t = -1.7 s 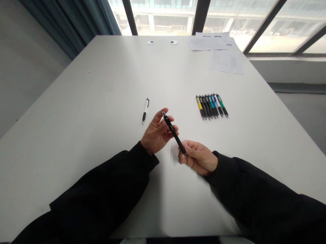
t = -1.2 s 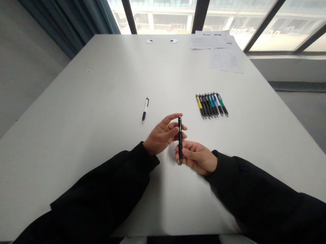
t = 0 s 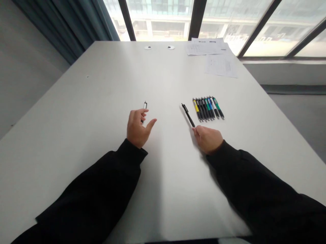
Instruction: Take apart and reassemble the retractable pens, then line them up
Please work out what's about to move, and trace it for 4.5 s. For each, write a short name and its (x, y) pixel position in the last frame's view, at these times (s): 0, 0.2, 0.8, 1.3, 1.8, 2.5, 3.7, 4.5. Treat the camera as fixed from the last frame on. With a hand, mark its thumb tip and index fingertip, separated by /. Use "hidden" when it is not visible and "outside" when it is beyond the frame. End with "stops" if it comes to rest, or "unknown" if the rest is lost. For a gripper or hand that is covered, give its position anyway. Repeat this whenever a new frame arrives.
black retractable pen: (188, 116) (192, 114) (194, 110) stops
white pen with black grip: (144, 110) (144, 110) (144, 110) (173, 129) (172, 133) (176, 127) stops
left hand: (156, 120)/(148, 112) (148, 120)/(142, 116) (145, 120)/(139, 118) (166, 134)/(167, 132) (166, 133)/(161, 130) (162, 129)/(160, 124) (160, 124)/(160, 132) (159, 124)/(156, 138)
right hand: (193, 130)/(199, 135) (196, 124)/(202, 130) (196, 121)/(201, 128) (191, 129)/(190, 122) (191, 134)/(192, 129) (196, 130)/(196, 128) (197, 126)/(197, 132) (196, 126)/(198, 136)

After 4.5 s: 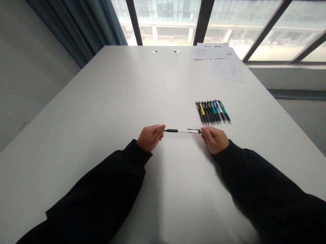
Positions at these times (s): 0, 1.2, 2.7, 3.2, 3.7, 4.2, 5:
white pen with black grip: (182, 131) (182, 134) (171, 143) (169, 143) stops
left hand: (165, 126)/(161, 139) (165, 125)/(164, 139) (182, 145)/(180, 144) (180, 144)/(178, 142) (180, 144)/(177, 143) (181, 145)/(175, 144) (182, 147)/(173, 146)
right hand: (202, 129)/(203, 139) (200, 132)/(201, 143) (186, 143)/(190, 146) (186, 143)/(188, 144) (184, 145)/(185, 139) (186, 144)/(185, 143) (186, 146)/(183, 143)

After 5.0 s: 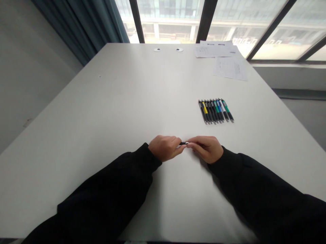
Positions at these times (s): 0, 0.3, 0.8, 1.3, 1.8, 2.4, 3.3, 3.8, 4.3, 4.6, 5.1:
white pen with black grip: (171, 144) (169, 143) (167, 141) (167, 142) (164, 140) (161, 140) (160, 141) (162, 141) (183, 150) (187, 146) (186, 145)
silver pen tip cone: (188, 144) (190, 140) (187, 136) stops
left hand: (185, 147)/(175, 146) (182, 142)/(182, 139) (181, 141)/(179, 141) (184, 144)/(179, 142) (178, 140)/(177, 142) (180, 145)/(174, 143) (179, 143)/(172, 143) (180, 141)/(178, 138) (181, 152)/(185, 143) (174, 147)/(177, 146) (175, 148)/(175, 147)
right hand: (189, 146)/(186, 143) (191, 142)/(189, 140) (190, 140)/(186, 133) (188, 144)/(187, 143) (198, 141)/(198, 142) (203, 144)/(203, 144) (198, 148)/(195, 146) (194, 147)/(192, 142) (198, 152)/(196, 148) (201, 148)/(199, 143) (203, 145)/(199, 142)

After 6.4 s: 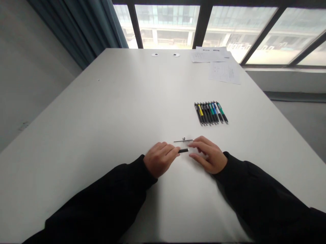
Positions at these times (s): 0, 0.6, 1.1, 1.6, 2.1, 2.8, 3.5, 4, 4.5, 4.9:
white pen with black grip: (175, 152) (165, 142) (165, 142) (172, 146) (171, 145) (178, 158) (177, 159) (174, 159) stops
thin ink refill: (183, 141) (192, 137) (195, 139) (188, 145) (187, 143) (192, 148) hidden hidden hidden hidden
small pen spring: (189, 150) (189, 150) (189, 150) (189, 150) (189, 150) (195, 144) (192, 147) hidden hidden hidden
left hand: (179, 154)/(181, 150) (168, 143)/(171, 140) (168, 143)/(170, 141) (174, 148)/(177, 145) (174, 147)/(177, 144) (183, 157)/(182, 161) (184, 158)/(182, 161) (182, 153)/(181, 157) stops
right hand: (193, 154)/(189, 146) (202, 138)/(202, 139) (206, 140)/(205, 140) (193, 146)/(193, 146) (189, 149)/(189, 143) (199, 143)/(196, 143) (196, 146)/(194, 144) (187, 145)/(183, 136) (191, 141)/(189, 132) (189, 145)/(187, 136)

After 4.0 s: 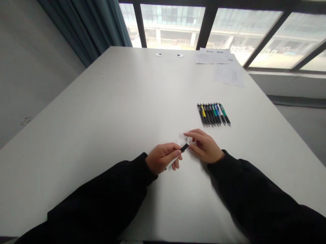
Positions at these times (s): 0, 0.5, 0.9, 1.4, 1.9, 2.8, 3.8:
white pen with black grip: (175, 158) (173, 157) (174, 158) (174, 158) (175, 158) (170, 148) (175, 143)
silver pen tip cone: (186, 138) (191, 137) (190, 142) (190, 144) (191, 148) hidden hidden
left hand: (183, 152)/(181, 156) (182, 150)/(181, 154) (183, 152)/(181, 155) (183, 153)/(181, 157) (184, 156)/(181, 161) (176, 151)/(177, 149) (176, 131)/(177, 122)
right hand: (188, 145)/(184, 136) (192, 141)/(190, 132) (190, 145)/(189, 135) (190, 147)/(188, 139) (188, 151)/(189, 149) (183, 148)/(192, 159) (176, 159)/(174, 160)

